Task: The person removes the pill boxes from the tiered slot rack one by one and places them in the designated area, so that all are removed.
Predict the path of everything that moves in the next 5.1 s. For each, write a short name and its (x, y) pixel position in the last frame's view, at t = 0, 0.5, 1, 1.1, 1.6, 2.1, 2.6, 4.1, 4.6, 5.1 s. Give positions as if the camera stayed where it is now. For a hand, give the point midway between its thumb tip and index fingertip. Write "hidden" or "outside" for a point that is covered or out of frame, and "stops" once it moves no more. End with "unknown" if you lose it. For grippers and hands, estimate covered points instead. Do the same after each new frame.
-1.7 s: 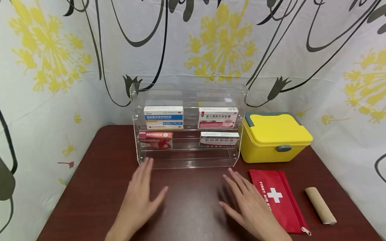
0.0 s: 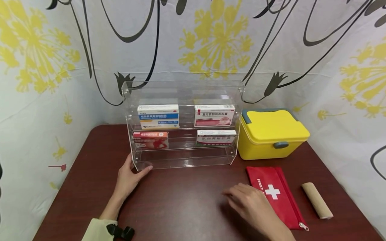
white and green pill box: (216, 138) (216, 138) (216, 138) (216, 138) (213, 139) (212, 139) (211, 137) (217, 128) (219, 140) (218, 160)
right hand: (226, 198) (229, 174) (235, 138) (234, 138) (231, 135) (231, 136) (232, 133) (243, 123) (245, 135) (245, 154)

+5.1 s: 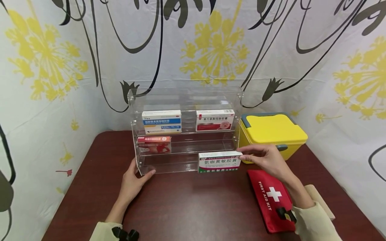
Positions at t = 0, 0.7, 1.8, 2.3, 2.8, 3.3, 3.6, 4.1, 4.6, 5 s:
white and green pill box: (220, 162) (222, 184) (219, 184) stops
right hand: (244, 155) (245, 174) (236, 173) (234, 173) (234, 174) (234, 174) (234, 174) (238, 171) (222, 159) (197, 148)

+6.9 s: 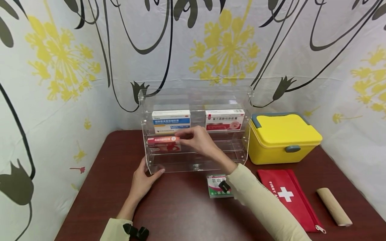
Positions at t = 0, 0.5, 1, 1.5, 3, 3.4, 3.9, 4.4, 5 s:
red and orange pill box: (164, 145) (166, 143) (168, 138) (170, 132) (171, 179) (174, 188) (177, 188) stops
right hand: (179, 139) (181, 136) (185, 131) (187, 127) (188, 169) (189, 178) stops

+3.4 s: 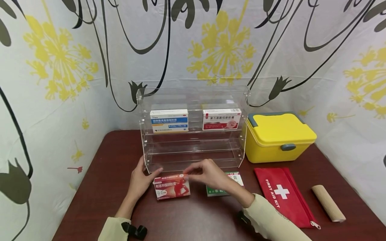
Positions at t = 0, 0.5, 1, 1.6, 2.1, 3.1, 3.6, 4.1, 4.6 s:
right hand: (187, 177) (190, 175) (189, 174) (189, 175) (189, 176) (191, 174) (215, 159) (237, 138) (243, 117)

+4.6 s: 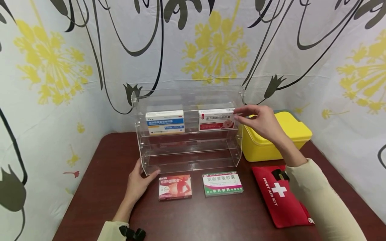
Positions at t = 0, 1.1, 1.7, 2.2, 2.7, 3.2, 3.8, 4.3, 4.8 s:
white and red pill box: (218, 120) (217, 121) (214, 121) (212, 121) (211, 117) (212, 112) (217, 106) (220, 114) (225, 137)
right hand: (239, 117) (234, 115) (233, 114) (231, 114) (231, 109) (234, 105) (240, 99) (244, 106) (249, 130)

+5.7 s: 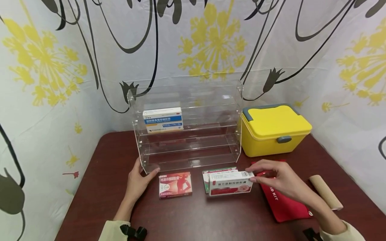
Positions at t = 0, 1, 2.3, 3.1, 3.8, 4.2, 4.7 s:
white and red pill box: (230, 184) (234, 214) (232, 209) stops
right hand: (254, 175) (252, 198) (246, 194) (250, 193) (229, 168) (208, 140) (188, 116)

